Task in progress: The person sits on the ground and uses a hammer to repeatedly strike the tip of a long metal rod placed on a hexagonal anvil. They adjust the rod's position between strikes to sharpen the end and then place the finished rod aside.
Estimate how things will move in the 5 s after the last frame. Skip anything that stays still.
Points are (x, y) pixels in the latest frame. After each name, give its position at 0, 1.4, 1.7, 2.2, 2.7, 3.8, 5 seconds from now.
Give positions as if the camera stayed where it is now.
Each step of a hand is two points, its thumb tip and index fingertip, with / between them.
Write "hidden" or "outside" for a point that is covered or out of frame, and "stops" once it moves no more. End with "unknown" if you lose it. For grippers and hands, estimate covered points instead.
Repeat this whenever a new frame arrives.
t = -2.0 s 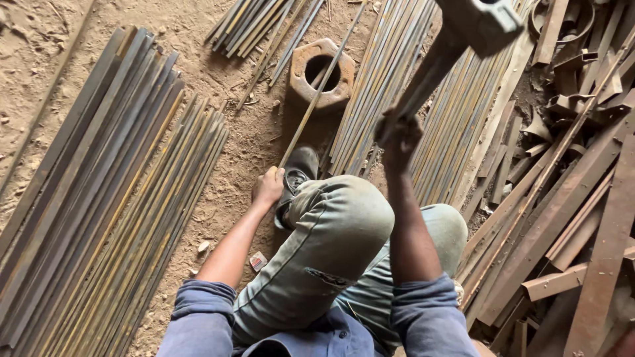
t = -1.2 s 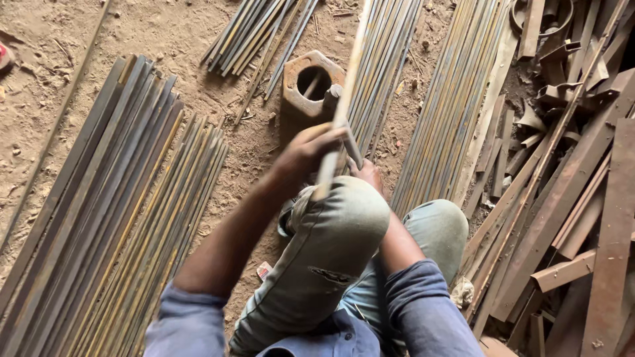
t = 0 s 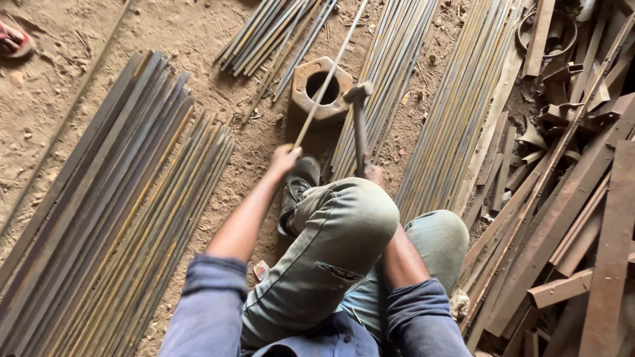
hammer: (359, 124) (349, 127) (342, 100) (342, 103) (358, 153) (344, 102) (346, 147)
long square metal rod: (327, 79) (337, 119) (394, 116) (421, 116) (349, 110) (281, 161) (220, 196)
left hand: (303, 145)/(302, 149) (325, 143)/(333, 158) (384, 91)/(404, 107) (403, 90)/(423, 110) (353, 99)/(361, 96) (220, 255)/(221, 266) (216, 218)/(220, 226)
right hand: (367, 153)/(359, 173) (350, 161)/(353, 167) (349, 168)/(349, 169) (348, 170)/(347, 174) (353, 172)/(352, 178) (360, 137)/(356, 143) (355, 175)/(357, 183)

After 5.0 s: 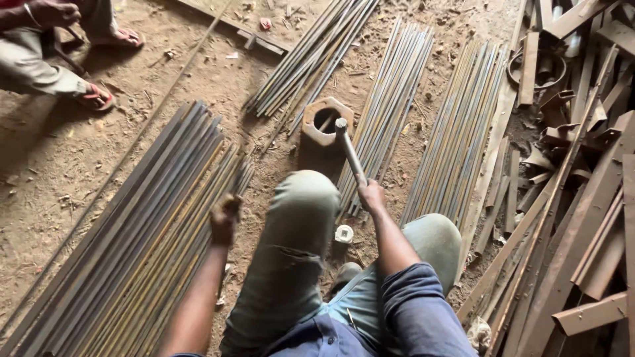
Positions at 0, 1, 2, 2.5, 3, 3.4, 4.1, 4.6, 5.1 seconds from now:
hammer: (350, 151) (356, 140) (352, 130) (360, 127) (405, 76) (359, 100) (364, 121) (357, 126) (357, 119)
long square metal rod: (236, 183) (280, 99) (414, 131) (303, 151) (312, 149) (294, 171) (284, 181) (321, 113) (376, 63)
left hand: (232, 201)/(235, 212) (306, 86)/(312, 80) (397, 104)/(409, 124) (288, 177)/(290, 188) (258, 231)/(260, 236) (243, 245)/(244, 243) (221, 269)/(223, 266) (293, 168)/(292, 178) (370, 88)/(391, 100)
right hand: (358, 175)/(361, 184) (362, 168)/(365, 178) (362, 158)/(362, 170) (370, 152)/(366, 171) (394, 127)/(385, 136) (370, 131)/(370, 145) (367, 155)/(368, 166) (364, 161)/(367, 165) (369, 160)/(374, 158)

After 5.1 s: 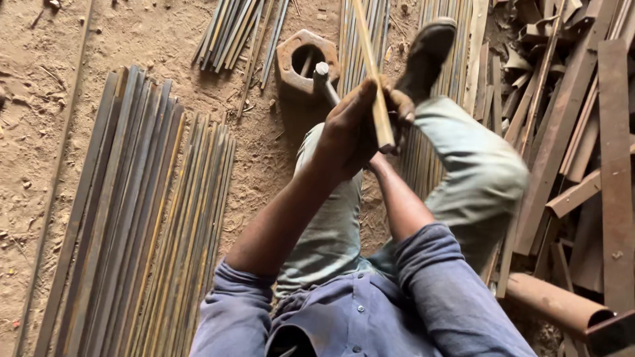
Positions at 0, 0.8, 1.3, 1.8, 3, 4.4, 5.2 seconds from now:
hammer: (329, 91) (318, 109) (331, 104) (386, 47) (325, 103) (336, 97) (341, 57)
long square metal rod: (365, 50) (387, 44) (286, 97) (284, 137) (361, 58) (311, 85) (283, 140)
left hand: (363, 83)/(390, 92) (390, 89)/(421, 89) (282, 157)/(283, 173) (252, 246)/(252, 251) (355, 143)/(374, 108) (305, 148)/(309, 158) (248, 263)/(249, 267)
right hand: (352, 134)/(356, 129) (382, 110)/(389, 112) (345, 149)/(342, 155) (369, 113)/(361, 121) (340, 150)/(343, 153) (351, 132)/(344, 143) (347, 104)/(341, 110)

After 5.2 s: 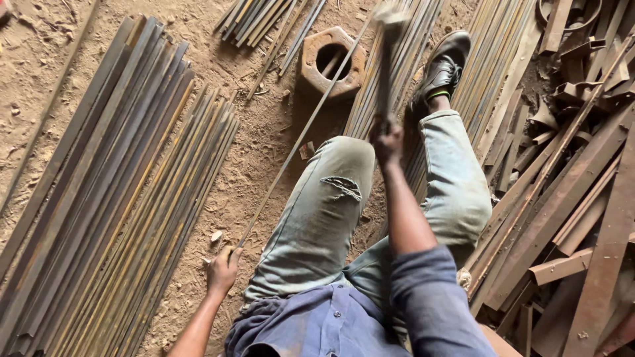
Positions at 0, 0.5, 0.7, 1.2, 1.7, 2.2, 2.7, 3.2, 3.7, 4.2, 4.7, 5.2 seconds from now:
hammer: (386, 67) (360, 108) (361, 108) (354, 106) (354, 103) (367, 104) (448, 54) (368, 102) (356, 84) (357, 93) (387, 81) (396, 62)
long square metal rod: (303, 134) (309, 101) (329, 78) (484, 64) (498, 63) (339, 85) (341, 67) (344, 63) (433, 46) (510, 22) (334, 73) (321, 108)
left hand: (237, 248)/(237, 251) (266, 190)/(265, 193) (307, 147)/(307, 152) (470, 132)/(510, 148) (477, 114)/(505, 146) (301, 169)/(309, 178) (315, 125)/(316, 136) (316, 121)/(316, 133) (404, 90)/(422, 110) (488, 22)/(509, 58) (302, 144)/(300, 158) (268, 204)/(273, 220)
right hand: (378, 117)/(370, 121) (363, 150)/(371, 149) (363, 151)/(370, 150) (369, 147)/(365, 149) (367, 146)/(362, 149) (367, 145)/(363, 150) (415, 120)/(400, 121) (372, 134)/(374, 152) (371, 148)/(364, 151) (374, 148)/(364, 155) (390, 126)/(379, 138) (385, 111)/(379, 121)

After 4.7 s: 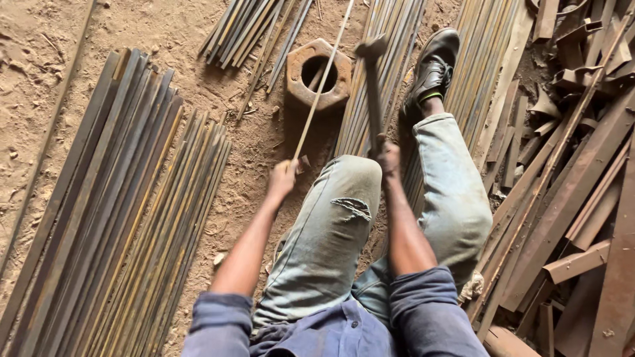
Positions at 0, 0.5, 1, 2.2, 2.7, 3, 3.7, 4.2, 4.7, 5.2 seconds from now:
hammer: (374, 91) (379, 73) (356, 115) (367, 117) (433, 75) (363, 107) (362, 103) (360, 104) (362, 109) (375, 106)
long square metal rod: (321, 87) (311, 122) (321, 98) (364, 88) (335, 87) (334, 88) (472, 58) (485, 69) (484, 59) (329, 100)
left hand: (296, 159)/(295, 173) (267, 222)/(272, 237) (300, 161)/(304, 172) (337, 144)/(353, 142) (302, 174)/(305, 182) (302, 172)/(305, 180) (454, 102)/(478, 118) (473, 91)/(501, 105) (472, 82)/(488, 120) (311, 157)/(311, 172)
right hand: (381, 135)/(372, 148) (374, 122)/(369, 132) (370, 155)/(363, 158) (365, 155)/(365, 150) (380, 117)/(386, 120) (363, 154)/(367, 151) (366, 155)/(363, 155) (371, 153)/(369, 152) (367, 154)/(366, 154) (369, 156)/(373, 156)

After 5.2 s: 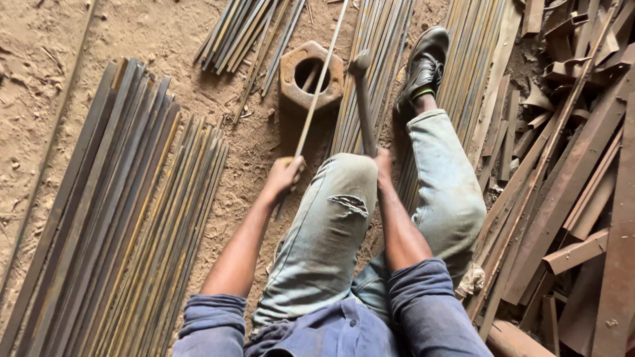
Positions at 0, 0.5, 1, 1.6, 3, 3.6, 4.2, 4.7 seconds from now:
hammer: (363, 102) (366, 64) (347, 110) (338, 105) (369, 92) (359, 90) (352, 103) (351, 120)
long square metal rod: (316, 97) (304, 117) (305, 100) (441, 72) (310, 106) (308, 127) (303, 140) (314, 89)
left hand: (302, 155)/(302, 170) (275, 211)/(279, 221) (289, 176)/(294, 185) (433, 94)/(468, 80) (289, 191)/(292, 199) (270, 236)/(271, 242) (256, 269)/(259, 271) (305, 150)/(308, 149)
right hand: (360, 152)/(364, 151) (352, 120)/(359, 122) (355, 151)/(356, 153) (361, 150)/(358, 149) (359, 148)/(365, 147) (359, 142)/(364, 136) (356, 151)/(359, 150) (357, 164)/(360, 163)

